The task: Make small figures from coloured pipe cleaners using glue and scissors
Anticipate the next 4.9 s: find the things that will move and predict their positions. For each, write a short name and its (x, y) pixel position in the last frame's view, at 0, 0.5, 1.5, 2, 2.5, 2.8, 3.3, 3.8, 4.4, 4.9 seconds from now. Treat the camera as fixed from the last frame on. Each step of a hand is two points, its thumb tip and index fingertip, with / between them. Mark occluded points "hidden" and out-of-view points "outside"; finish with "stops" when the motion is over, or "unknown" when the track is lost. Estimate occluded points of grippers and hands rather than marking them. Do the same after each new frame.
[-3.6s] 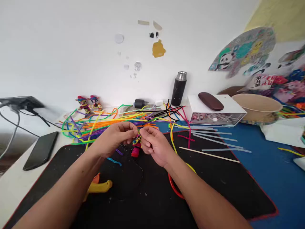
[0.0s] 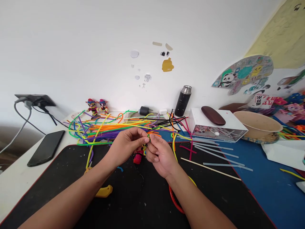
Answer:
left hand: (154, 139)/(146, 139) (152, 137)/(147, 139) (150, 138)/(148, 136) (151, 139)/(147, 138) (153, 140)/(147, 139) (152, 139)/(146, 139) (150, 137)/(144, 139) (146, 136)/(142, 140) (145, 140)/(140, 142) (147, 139)/(140, 143)
right hand: (151, 133)/(151, 142) (152, 133)/(152, 142) (150, 132)/(150, 140) (149, 133)/(149, 141) (149, 133)/(150, 141) (151, 133)/(150, 142) (150, 133)/(150, 142) (147, 137)/(148, 142) (145, 137)/(146, 142) (141, 141)/(143, 138)

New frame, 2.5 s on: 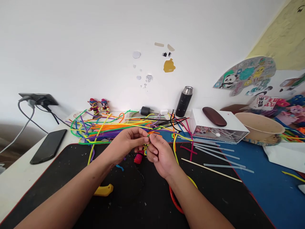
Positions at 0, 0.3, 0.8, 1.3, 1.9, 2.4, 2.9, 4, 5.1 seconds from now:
small green pipe cleaner loop: (123, 169) (123, 169) (123, 169) (123, 169) (123, 169) (123, 169) (123, 169) (123, 169) (139, 143)
left hand: (154, 140)/(148, 139) (153, 139)/(148, 139) (151, 137)/(146, 139) (148, 136)/(143, 140) (146, 140)/(141, 142) (148, 139)/(142, 143) (146, 139)/(140, 144) (131, 148)/(128, 150) (140, 142)/(132, 142)
right hand: (150, 133)/(151, 141) (152, 133)/(151, 143) (151, 133)/(151, 142) (148, 137)/(149, 143) (146, 137)/(147, 142) (142, 141)/(144, 138) (145, 141)/(143, 138) (145, 138)/(146, 143) (147, 137)/(147, 142)

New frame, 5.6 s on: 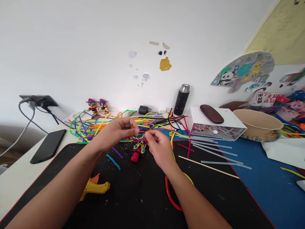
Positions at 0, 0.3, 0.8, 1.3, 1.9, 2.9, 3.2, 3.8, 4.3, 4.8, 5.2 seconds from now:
small green pipe cleaner loop: (145, 134) (141, 136) (142, 135) (140, 135) (142, 136) (140, 137) (140, 136) (143, 135) (139, 138) (137, 140) (135, 143)
small green pipe cleaner loop: (140, 132) (138, 136) (139, 136) (138, 133) (141, 135) (139, 135) (138, 135) (138, 138) (134, 138) (134, 141) (132, 143)
left hand: (143, 132)/(137, 131) (140, 137)/(140, 135) (141, 138)/(138, 138) (141, 131)/(137, 131) (145, 137)/(142, 137) (144, 138)/(140, 138) (145, 136)/(140, 138) (138, 138)/(136, 140) (136, 137)/(134, 139) (134, 141)/(133, 145) (130, 141)/(130, 146)
right hand: (145, 131)/(145, 138) (142, 134)/(142, 140) (143, 133)/(143, 139) (140, 134)/(141, 139) (141, 135)/(143, 138) (139, 136)/(142, 139) (139, 136)/(142, 138) (144, 132)/(146, 136) (139, 137)/(142, 140) (136, 140)/(140, 143) (134, 144)/(137, 145)

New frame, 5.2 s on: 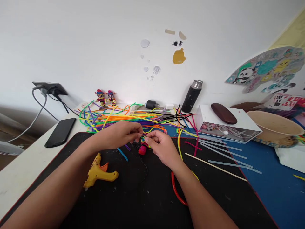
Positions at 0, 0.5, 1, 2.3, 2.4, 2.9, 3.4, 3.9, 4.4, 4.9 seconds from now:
small green pipe cleaner loop: (144, 137) (143, 139) (142, 140) (146, 137) (146, 136) (147, 135) (146, 135) (147, 136) (149, 131) (148, 132)
small green pipe cleaner loop: (142, 137) (142, 140) (141, 140) (144, 138) (145, 137) (146, 135) (145, 135) (146, 136) (146, 131) (146, 131)
left hand: (139, 135)/(140, 140) (142, 136)/(141, 141) (139, 138)/(137, 144) (148, 136)/(145, 139) (149, 136)/(145, 139) (149, 133)/(146, 138) (150, 136)/(145, 139) (151, 136)/(146, 138) (147, 133)/(142, 134) (147, 135)/(143, 136)
right hand: (143, 138)/(146, 140) (142, 139)/(145, 141) (142, 139)/(145, 141) (145, 133)/(149, 138) (146, 133)/(149, 137) (146, 132)/(150, 137) (146, 133)/(149, 138) (147, 133)/(150, 138) (152, 128)/(151, 133) (149, 131)/(149, 132)

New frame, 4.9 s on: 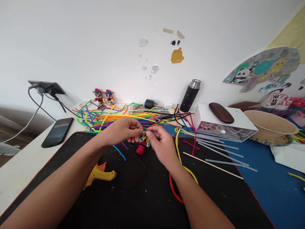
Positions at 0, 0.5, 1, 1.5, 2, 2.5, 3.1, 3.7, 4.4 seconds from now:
right hand: (147, 131)/(147, 132) (144, 136)/(143, 131) (145, 135)/(143, 133) (146, 136)/(143, 135) (147, 136)/(144, 136) (147, 135)/(146, 138) (147, 135)/(145, 138) (147, 134)/(147, 137) (146, 135)/(148, 138)

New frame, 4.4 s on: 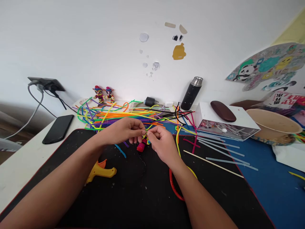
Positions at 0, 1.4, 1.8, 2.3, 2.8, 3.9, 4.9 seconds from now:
right hand: (146, 132)/(149, 136) (145, 132)/(147, 135) (144, 133)/(146, 136) (146, 129)/(147, 132) (146, 130)/(149, 134) (145, 133)/(144, 130) (145, 134)/(143, 133)

